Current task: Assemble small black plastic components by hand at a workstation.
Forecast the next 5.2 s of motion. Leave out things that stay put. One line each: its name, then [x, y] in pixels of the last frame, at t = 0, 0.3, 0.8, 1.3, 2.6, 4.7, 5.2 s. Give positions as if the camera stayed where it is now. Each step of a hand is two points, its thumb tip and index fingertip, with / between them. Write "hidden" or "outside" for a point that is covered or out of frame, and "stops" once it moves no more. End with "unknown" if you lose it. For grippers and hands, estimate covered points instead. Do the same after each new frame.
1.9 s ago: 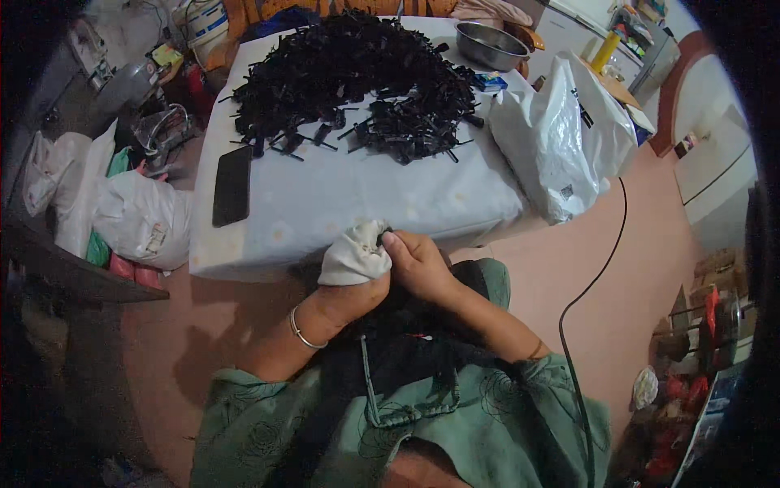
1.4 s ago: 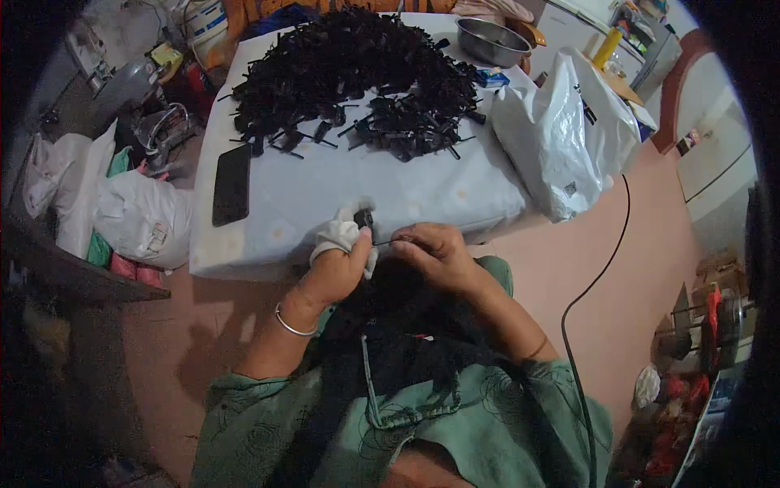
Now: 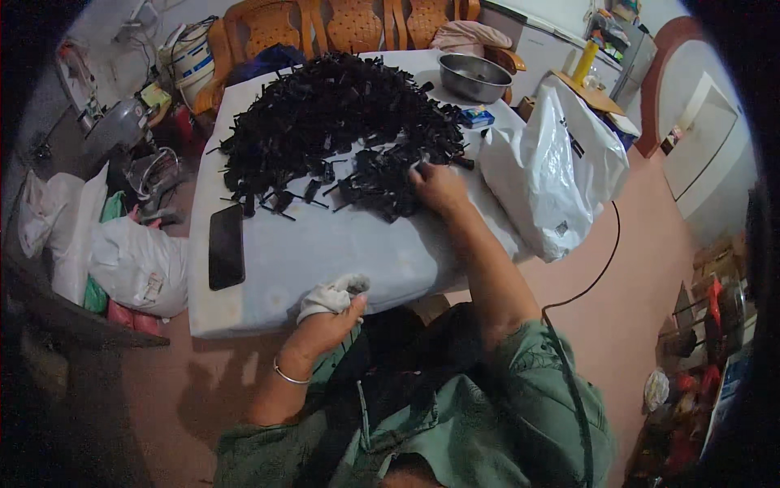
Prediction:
handful of black plastic parts: [392, 185] [388, 246] [381, 260] [381, 260] [381, 260] [381, 260] hidden
small black plastic part: hidden hidden [380, 267] [392, 264] [374, 308] [373, 315] hidden
left hand: [363, 299]/[361, 283] [364, 297]/[362, 285] [361, 302]/[360, 293] [341, 289]/[341, 275] [373, 314]/[373, 301] [378, 329]/[381, 310] [368, 321]/[367, 302]
right hand: [411, 174]/[418, 171] [407, 212]/[407, 205] [381, 285]/[390, 273] [396, 276]/[410, 263] [373, 345]/[385, 329] [377, 322]/[384, 329] [378, 251]/[393, 239]

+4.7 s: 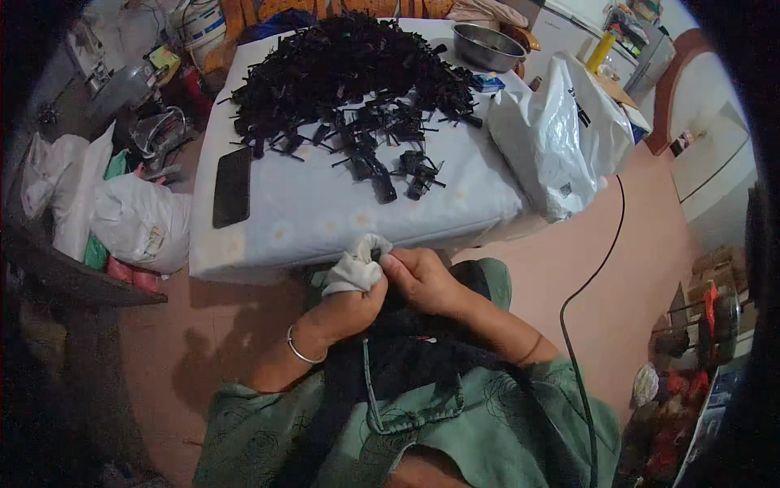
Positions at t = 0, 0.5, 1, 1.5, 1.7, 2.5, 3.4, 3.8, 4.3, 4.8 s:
small black plastic part: [384, 189] [385, 180] [390, 256] [382, 251] [374, 250] [362, 240] [376, 256] hidden hidden hidden
small black plastic part: hidden hidden hidden hidden hidden hidden [413, 161] [413, 161] [411, 187] [370, 226]
left hand: [380, 268]/[385, 248] [370, 261]/[371, 243] [377, 274]/[379, 253] [375, 264]/[378, 249] [377, 263]/[377, 248] [364, 250]/[369, 238] [379, 267]/[385, 249] [378, 264]/[379, 240] [359, 236]/[366, 227] [365, 230]/[368, 220]
right hand: [380, 261]/[386, 270] [385, 196]/[401, 186] [393, 273]/[396, 251] [384, 261]/[397, 258] [384, 259]/[394, 262] [392, 266]/[392, 256] [384, 262]/[391, 273] [405, 217]/[413, 225] [418, 201]/[421, 198] [388, 265]/[401, 252]

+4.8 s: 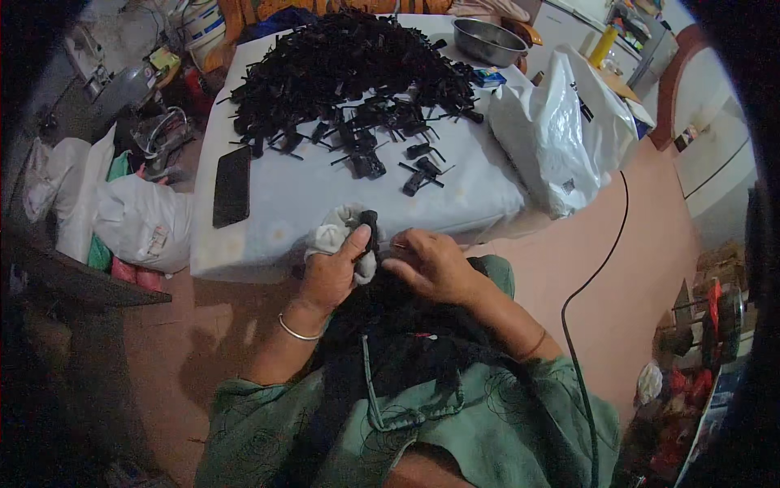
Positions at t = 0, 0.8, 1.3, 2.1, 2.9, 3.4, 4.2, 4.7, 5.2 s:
small black plastic part: [368, 226] [384, 241] [383, 251] [381, 252] [386, 253] hidden hidden hidden hidden
small black plastic part: [428, 167] [428, 167] [428, 167] [428, 167] [428, 167] [432, 166] [390, 214] [392, 233] [386, 240]
left hand: [365, 229]/[368, 219] [380, 255]/[379, 241] [386, 263]/[381, 241] [377, 259]/[381, 237] [387, 270]/[391, 254] [393, 260]/[390, 240] [378, 216]/[384, 207] [391, 248]/[394, 233] [385, 253]/[382, 236]
right hand: [388, 264]/[401, 251] [390, 252]/[399, 258] [388, 255]/[392, 266] [400, 271]/[400, 259] [389, 258]/[394, 263] [434, 174]/[444, 171] [413, 237]/[414, 230] [398, 231]/[407, 244] [389, 240]/[388, 259]

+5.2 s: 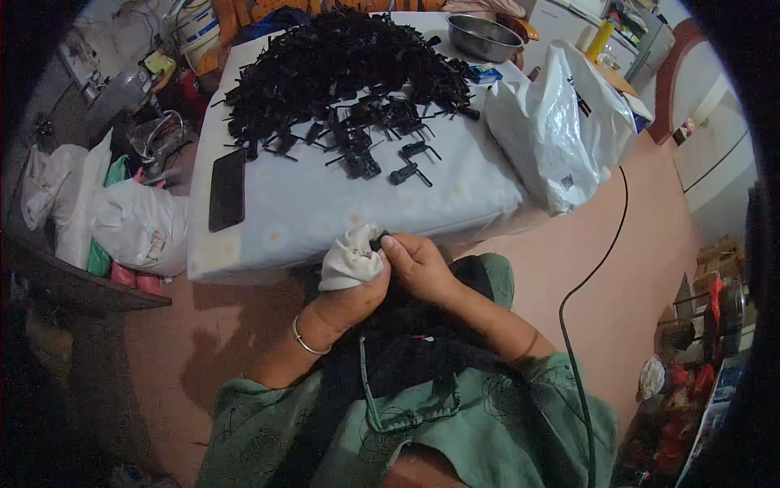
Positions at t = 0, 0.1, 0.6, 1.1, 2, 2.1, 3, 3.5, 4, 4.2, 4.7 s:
small black plastic part: [402, 173] [402, 173] [402, 173] [402, 173] [402, 173] [402, 173] [377, 224] [378, 247] [377, 247] [366, 235] [378, 246]
left hand: [381, 254]/[377, 237] [378, 247]/[374, 229] [379, 252]/[383, 232] [374, 259]/[380, 241] [374, 269]/[379, 254] [380, 269]/[385, 250] [377, 238]/[365, 216] [385, 258]/[382, 241] [378, 258]/[376, 239] [376, 249]/[371, 230] [377, 258]/[382, 242]
right hand: [384, 240]/[384, 260] [389, 238]/[390, 253] [392, 253]/[391, 252] [394, 265]/[402, 265] [390, 257]/[398, 264] [387, 257]/[395, 267] [391, 252]/[399, 258] [392, 246]/[403, 253] [377, 245]/[375, 262] [386, 245]/[386, 255] [389, 258]/[391, 255]

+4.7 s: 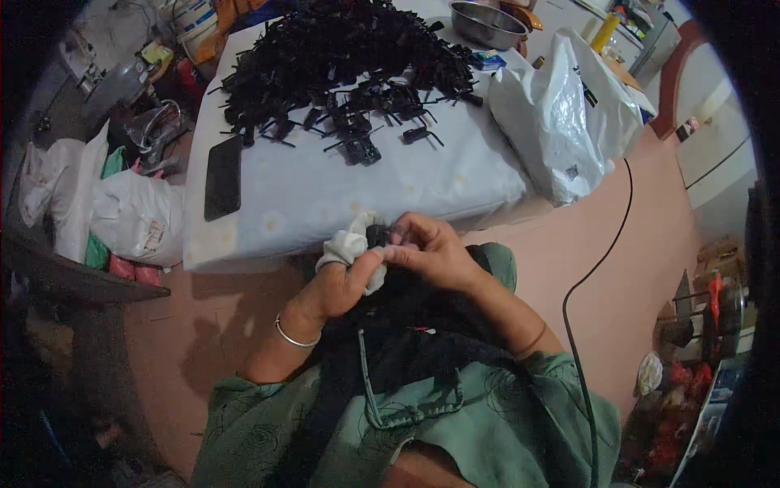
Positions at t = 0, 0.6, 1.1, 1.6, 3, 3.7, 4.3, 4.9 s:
small black plastic part: [414, 135] [414, 135] [412, 145] hidden [368, 226] [365, 233] [362, 235] hidden
small black plastic part: hidden hidden hidden hidden [368, 154] [368, 154] [368, 154] [387, 214]
left hand: [377, 247]/[382, 230] [379, 253]/[382, 233] [375, 243]/[370, 223] [405, 295]/[413, 280] [372, 237]/[370, 222] [369, 251]/[373, 236] [373, 252]/[372, 232] [350, 227]/[353, 203]
right hand: [389, 247]/[392, 244] [381, 239]/[389, 252] [434, 155]/[443, 157] [407, 262]/[403, 270] [390, 232]/[393, 240] [385, 245]/[395, 251] [373, 226]/[377, 236] [398, 224]/[407, 208]

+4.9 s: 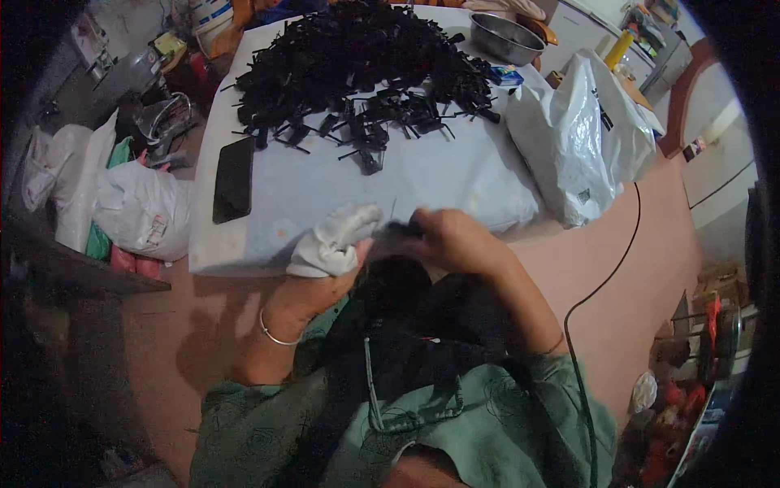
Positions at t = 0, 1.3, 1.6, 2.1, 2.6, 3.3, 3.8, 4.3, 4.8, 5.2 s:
small black plastic part: [402, 229] [398, 246] [401, 254] [378, 242] [378, 275] [375, 284] [388, 268] [412, 245] [411, 267] [417, 254]
cluster of black plastic parts: hidden hidden hidden [385, 129] [385, 129] [385, 129] [401, 115] [418, 172] [413, 168] [413, 168]
clump of black plastic parts: hidden hidden hidden hidden hidden [461, 87] [461, 87] [461, 87] [461, 92] [434, 107]
left hand: [364, 241]/[368, 217] [394, 263]/[392, 244] [397, 264]/[396, 245] [386, 254]/[382, 236] [379, 282]/[385, 250] [380, 297]/[382, 274] [384, 121]/[383, 97] [434, 159]/[434, 140] [481, 73]/[476, 55] [447, 94]/[440, 84]
right hand: [411, 239]/[420, 223] [404, 252]/[410, 262] [403, 256]/[408, 273] [403, 263]/[400, 257] [387, 281]/[392, 283] [381, 278]/[388, 286] [387, 276]/[390, 273] [393, 266]/[395, 262] [394, 286]/[396, 279] [403, 269]/[399, 263]

